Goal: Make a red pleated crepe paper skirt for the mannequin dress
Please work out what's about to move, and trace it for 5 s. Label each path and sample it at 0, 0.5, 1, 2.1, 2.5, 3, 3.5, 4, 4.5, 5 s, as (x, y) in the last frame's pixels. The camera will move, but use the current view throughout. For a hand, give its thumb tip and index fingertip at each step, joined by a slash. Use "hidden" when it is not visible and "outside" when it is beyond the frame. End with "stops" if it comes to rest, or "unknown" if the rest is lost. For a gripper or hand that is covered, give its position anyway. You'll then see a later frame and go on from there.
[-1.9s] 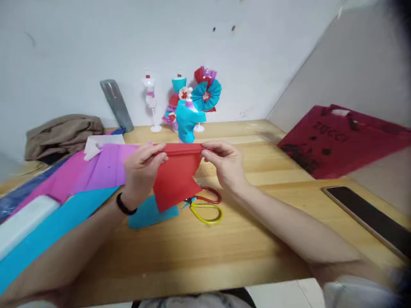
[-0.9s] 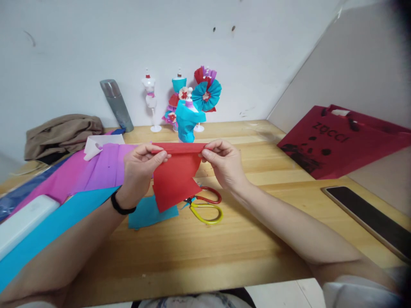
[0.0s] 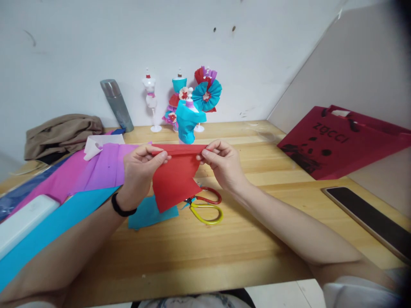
left hand: (169, 153)/(162, 153) (170, 153)/(163, 153) (170, 153)/(164, 153) (170, 154)/(163, 154) (169, 154)/(163, 153) (170, 154)/(164, 153) (166, 152)/(164, 144) (164, 152)/(165, 149) (164, 151)/(162, 148) (165, 151)/(159, 151)
right hand: (200, 152)/(208, 152) (199, 153)/(209, 154) (200, 151)/(209, 153) (199, 154)/(206, 153) (201, 150)/(208, 152) (199, 152)/(208, 149) (199, 152)/(202, 144) (197, 151)/(200, 149) (198, 151)/(203, 151) (199, 151)/(204, 151)

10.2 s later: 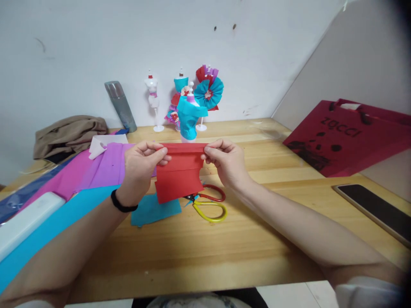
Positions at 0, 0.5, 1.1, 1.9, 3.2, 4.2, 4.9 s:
left hand: (170, 149)/(162, 149) (168, 148)/(161, 148) (166, 148)/(166, 143) (164, 148)/(164, 148) (168, 147)/(157, 149) (162, 148)/(155, 150) (161, 163)/(169, 163)
right hand: (203, 149)/(208, 149) (202, 147)/(207, 149) (202, 148)/(205, 144) (202, 148)/(202, 145) (204, 148)/(209, 151) (203, 147)/(206, 149) (198, 154)/(194, 147)

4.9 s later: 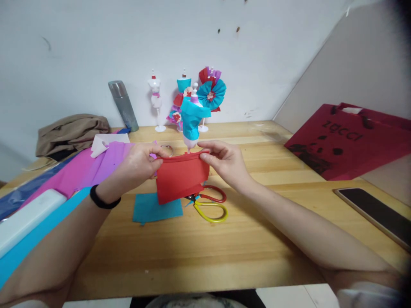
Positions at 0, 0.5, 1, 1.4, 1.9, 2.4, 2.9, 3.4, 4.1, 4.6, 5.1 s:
red crepe paper sheet: (182, 176) (181, 177) (182, 178) (181, 179) (183, 181) (184, 182) (182, 179) (182, 178) (181, 176) (181, 177) (157, 170)
left hand: (163, 163)/(171, 163) (162, 165)/(168, 166) (181, 161)/(176, 165) (185, 164)/(181, 166) (183, 165)/(183, 165) (187, 167)/(187, 169) (183, 161)/(182, 164) (182, 159)/(180, 162) (179, 157)/(177, 160) (181, 158)/(179, 162) (146, 146)/(144, 150)
right hand: (200, 155)/(196, 147) (202, 154)/(202, 156) (195, 156)/(201, 157) (194, 160)/(197, 158) (190, 167)/(191, 162) (192, 166)/(195, 167) (194, 161)/(198, 159) (198, 155)/(198, 154) (198, 169)/(193, 153) (201, 150)/(206, 157) (182, 166)/(183, 162)

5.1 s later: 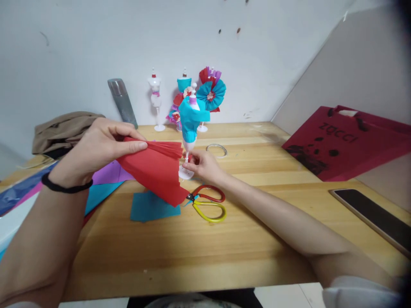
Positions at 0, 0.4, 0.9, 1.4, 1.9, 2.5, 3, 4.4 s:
red crepe paper sheet: (157, 169) (155, 167) (161, 177) (165, 177) (168, 172) (172, 166) (174, 162) (171, 165)
small mannequin with teal sleeved top: (190, 124) (184, 120) stops
left hand: (146, 144)/(144, 149) (144, 140)/(141, 146) (158, 150)/(154, 155) (163, 151)/(161, 155) (166, 147)/(165, 151) (160, 148)/(156, 148) (158, 139)/(153, 147) (168, 144)/(162, 143)
right hand: (182, 166)/(183, 162) (179, 154)/(181, 158) (198, 134)/(197, 144) (180, 165)/(184, 157) (186, 148)/(189, 148) (192, 140)/(195, 144) (194, 135)/(197, 136) (192, 139)/(195, 142)

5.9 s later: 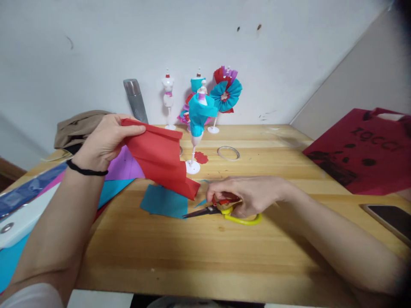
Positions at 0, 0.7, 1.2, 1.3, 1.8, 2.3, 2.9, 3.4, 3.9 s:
red crepe paper sheet: (162, 159) (170, 172) (172, 173) stops
red and yellow handled scissors: (226, 210) (232, 167) (231, 169) (231, 169) (231, 170) (230, 170) (230, 170) (229, 169) hidden
left hand: (151, 130)/(143, 129) (168, 140)/(162, 140) (171, 143)/(167, 143) (172, 143)/(167, 144) (172, 144)/(166, 145) (174, 144)/(165, 146) (173, 145)/(166, 146) (173, 144)/(166, 145) (171, 143)/(165, 143)
right hand: (232, 218)/(213, 208) (216, 173)/(217, 158) (213, 175)/(214, 159) (213, 176)/(214, 160) (214, 176)/(212, 163) (213, 176)/(212, 166) (213, 176)/(214, 168) (211, 174)/(215, 170) unknown

